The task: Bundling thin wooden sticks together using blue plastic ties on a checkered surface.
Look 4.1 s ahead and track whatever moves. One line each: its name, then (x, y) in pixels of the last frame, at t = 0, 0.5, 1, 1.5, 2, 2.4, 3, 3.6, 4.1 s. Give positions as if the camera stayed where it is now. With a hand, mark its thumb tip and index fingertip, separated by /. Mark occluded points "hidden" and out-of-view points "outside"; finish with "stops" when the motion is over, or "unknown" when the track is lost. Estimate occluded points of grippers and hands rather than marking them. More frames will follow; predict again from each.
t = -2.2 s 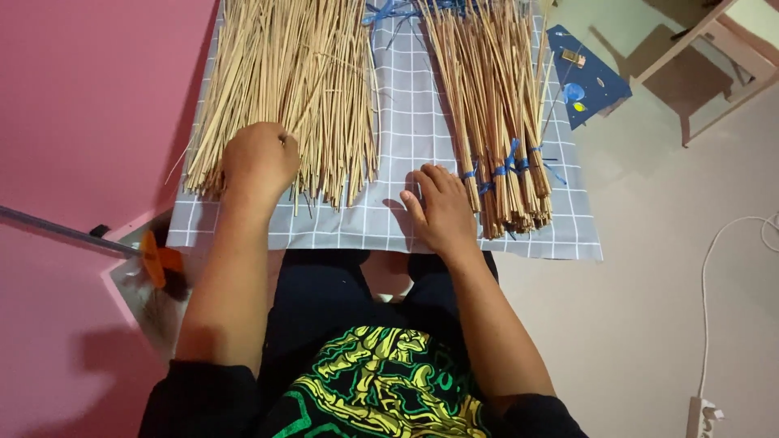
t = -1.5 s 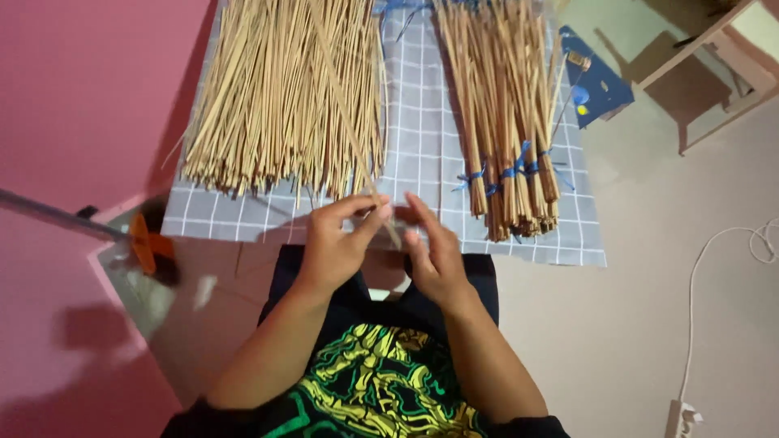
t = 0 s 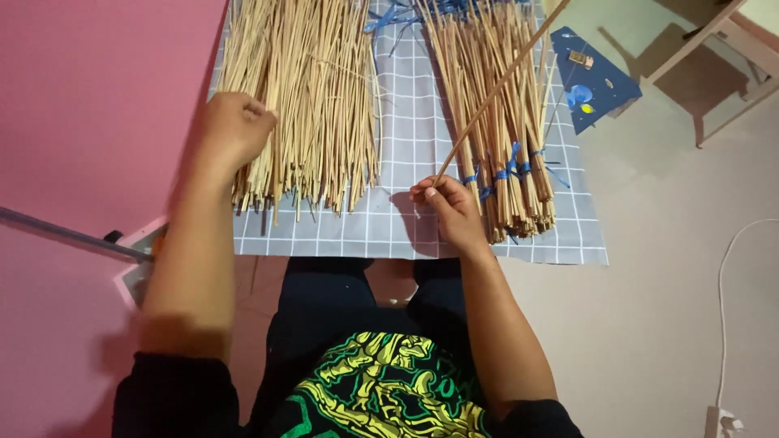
small bunch of wooden sticks: (502, 85) (504, 85) (506, 99) (505, 91) (497, 86) (432, 91) (436, 117) (495, 101) (501, 106)
thin wooden sliver: hidden hidden (397, 71) (386, 91) (395, 96) (404, 104) (418, 114) hidden hidden
left hand: (269, 124)/(267, 123) (310, 100)/(308, 85) (404, 181)/(412, 183) (411, 180)/(417, 185) (416, 180)/(412, 187) (420, 181)/(418, 191) (423, 188)/(425, 196) (390, 174)/(409, 164) (404, 178)/(413, 172)
right hand: (429, 188)/(421, 184) (428, 190)/(422, 183) (431, 193)/(424, 189) (428, 187)/(419, 180) (426, 185)/(419, 179) (416, 191)/(414, 185) (416, 197)/(416, 192) (441, 181)/(441, 166) (436, 186)/(436, 172)

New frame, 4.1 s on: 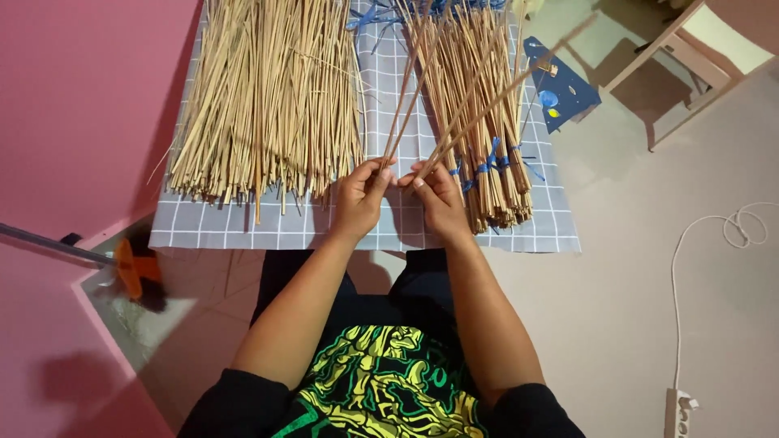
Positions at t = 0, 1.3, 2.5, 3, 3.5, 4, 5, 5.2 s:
small bunch of wooden sticks: (477, 103) (430, 120) (444, 115) (444, 110) (443, 112) (451, 89) (524, 74) (539, 70)
thin wooden sliver: hidden (390, 119) (402, 112) (414, 114) (413, 116) (455, 154) (425, 122) (434, 128)
left hand: (387, 170)/(395, 164) (401, 177)/(398, 180) (396, 175)/(395, 176) (400, 177)/(396, 177) (398, 178)/(394, 171) (397, 179)/(394, 170) (351, 167)/(342, 156) (352, 168)/(343, 158)
right hand: (416, 179)/(416, 165) (393, 186)/(389, 188) (406, 178)/(398, 180) (407, 177)/(401, 177) (410, 175)/(405, 174) (419, 173)/(412, 173) (578, 101)/(555, 102) (536, 86)/(528, 88)

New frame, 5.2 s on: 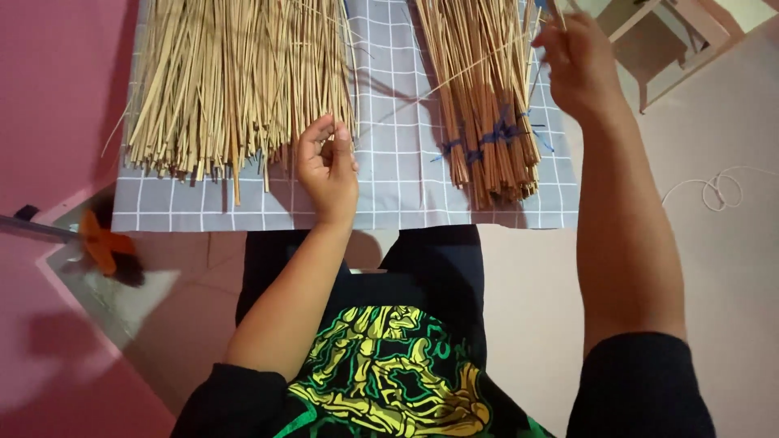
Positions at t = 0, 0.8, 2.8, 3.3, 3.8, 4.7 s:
small bunch of wooden sticks: (557, 15) (415, 32) (536, 15) (449, 29) (473, 22) (453, 46)
thin wooden sliver: (438, 85) (421, 130) hidden hidden hidden hidden
right hand: (552, 34)/(542, 36) (511, 90)/(518, 113) (476, 104)/(447, 106) (410, 136)/(406, 127) (407, 135)/(406, 162) (390, 170)/(378, 158)

